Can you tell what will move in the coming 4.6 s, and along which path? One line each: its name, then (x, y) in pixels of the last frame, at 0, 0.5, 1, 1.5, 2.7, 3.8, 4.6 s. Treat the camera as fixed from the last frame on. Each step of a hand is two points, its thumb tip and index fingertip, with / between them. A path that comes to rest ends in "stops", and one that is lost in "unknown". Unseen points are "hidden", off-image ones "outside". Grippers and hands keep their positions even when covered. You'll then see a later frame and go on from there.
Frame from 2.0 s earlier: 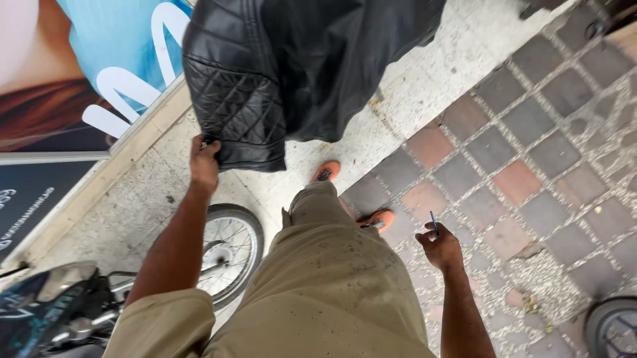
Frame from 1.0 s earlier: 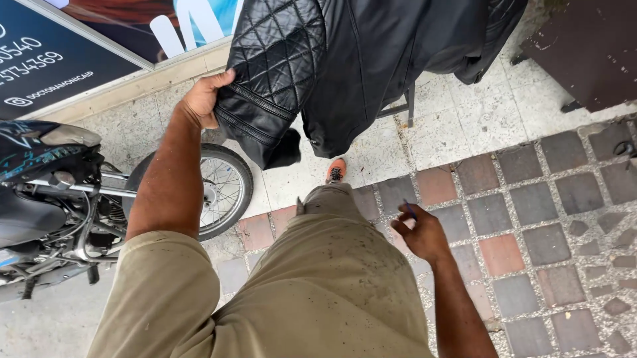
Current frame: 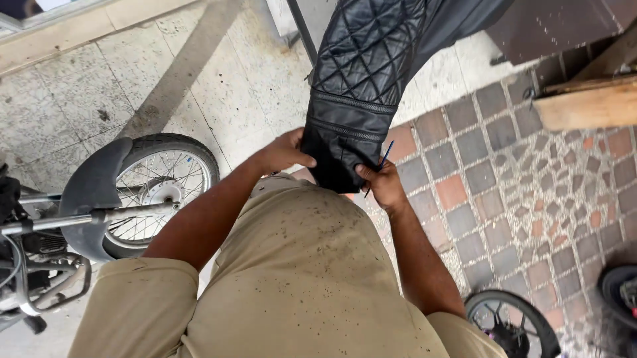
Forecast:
black quilted leather jacket: (373, 70) (334, 120) (317, 183) (315, 180) outside stops
thin blue paintbrush: (380, 166) (341, 193) (356, 230) (333, 256) (355, 229) (608, 62) outside
left hand: (319, 163)/(323, 139) (295, 148)/(299, 147) (288, 219)/(291, 208) (281, 226)/(275, 230) outside (601, 44)/outside outside
right hand: (355, 166)/(359, 167) (315, 195)/(322, 185) (335, 227)/(342, 223) (311, 253)/(315, 250) (336, 232)/(343, 235) (577, 74)/(588, 48) outside

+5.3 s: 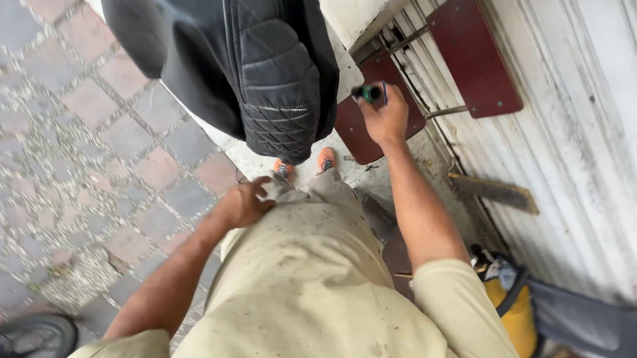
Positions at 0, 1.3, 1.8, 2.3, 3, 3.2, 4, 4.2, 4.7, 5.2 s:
thin blue paintbrush: (384, 94) (433, 63) hidden hidden (408, 51) (391, 49) (380, 37) (391, 38) (436, 36) (470, 124)
small green-necked dye bottle: (366, 93) (361, 68) (357, 70) (347, 60) (349, 56) (349, 56) (349, 56) (349, 56) (349, 56) hidden
left hand: (274, 207)/(271, 181) (365, 161)/(367, 132) (355, 184)/(355, 160) (303, 198)/(292, 177) (287, 192)/(281, 170) (278, 190)/(272, 168) (276, 210)/(265, 189) (279, 212)/(267, 192) (272, 186)/(263, 164) (276, 128)/(247, 90)
right hand: (360, 103)/(372, 89) (425, 58)/(415, 56) (354, 85)/(356, 50) (352, 65)/(340, 44) (412, 45)/(408, 44) (401, 44)/(391, 49) (366, 45)/(364, 39) (393, 36)/(394, 32) (456, 25)/(454, 19) (502, 154)/(499, 145)

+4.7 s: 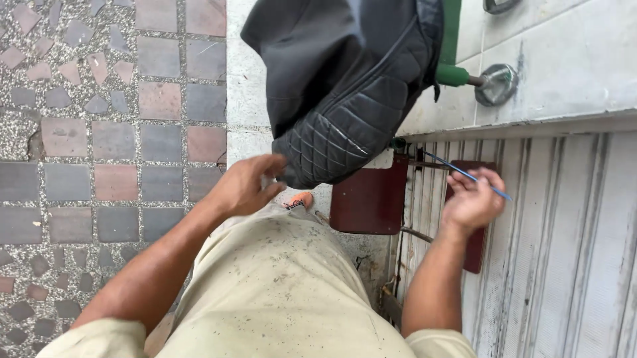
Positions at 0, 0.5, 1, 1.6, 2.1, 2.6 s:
black quilted leather jacket: (343, 80) (332, 76) (304, 79) (297, 85) (302, 88) (299, 81)
thin blue paintbrush: (466, 175) (463, 249) (328, 227) (305, 187) (293, 187) (289, 182)
left hand: (281, 185)/(286, 164) (318, 147)/(318, 105) (278, 153)/(270, 146) (271, 148)/(259, 145) (272, 149)/(264, 143) (267, 142)/(257, 140)
right hand: (483, 179)/(484, 174) (473, 286)/(476, 277) (324, 219)/(333, 233) (301, 173)/(303, 185) (289, 170)/(286, 182) (288, 169)/(282, 174)

